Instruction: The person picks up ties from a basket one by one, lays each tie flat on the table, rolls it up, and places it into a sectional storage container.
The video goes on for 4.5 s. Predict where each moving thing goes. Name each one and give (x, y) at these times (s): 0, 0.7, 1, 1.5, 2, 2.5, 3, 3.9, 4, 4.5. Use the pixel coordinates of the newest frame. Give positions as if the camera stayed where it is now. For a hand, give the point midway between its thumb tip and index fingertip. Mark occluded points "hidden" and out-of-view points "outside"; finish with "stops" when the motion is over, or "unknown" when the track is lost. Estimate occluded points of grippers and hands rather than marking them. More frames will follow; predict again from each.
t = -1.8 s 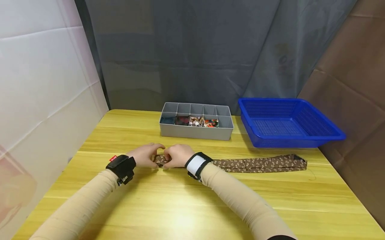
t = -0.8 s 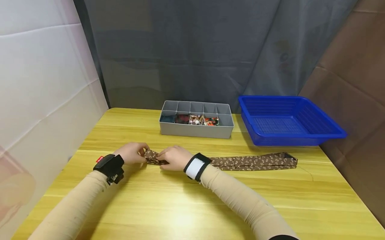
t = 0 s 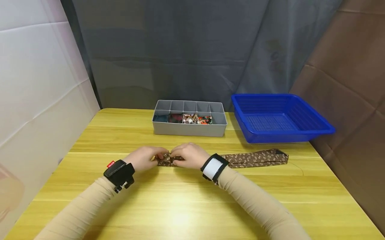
brown patterned tie: (232, 161) (229, 161) (225, 160) (223, 160) (232, 160) (229, 160) (219, 160) (233, 159) stops
left hand: (167, 156) (163, 161) (157, 160) (160, 152) (171, 158) (164, 159) (155, 154) (171, 160) (171, 160) (169, 157)
right hand: (176, 160) (174, 164) (169, 165) (169, 166) (176, 163) (175, 165) (165, 165) (178, 160) (177, 162) (178, 165)

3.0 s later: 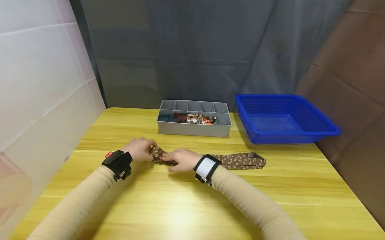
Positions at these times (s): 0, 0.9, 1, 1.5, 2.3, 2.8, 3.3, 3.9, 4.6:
brown patterned tie: (224, 161) (237, 160) (237, 160) (235, 159) (159, 154) (179, 159) (179, 162) (165, 155) (183, 155)
left hand: (159, 153) (175, 159) (176, 159) (174, 156) (162, 148) (178, 159) (177, 159) (163, 153) (186, 158)
right hand: (169, 164) (183, 160) (181, 162) (183, 164) (169, 163) (187, 162) (183, 165) (175, 162) (193, 160)

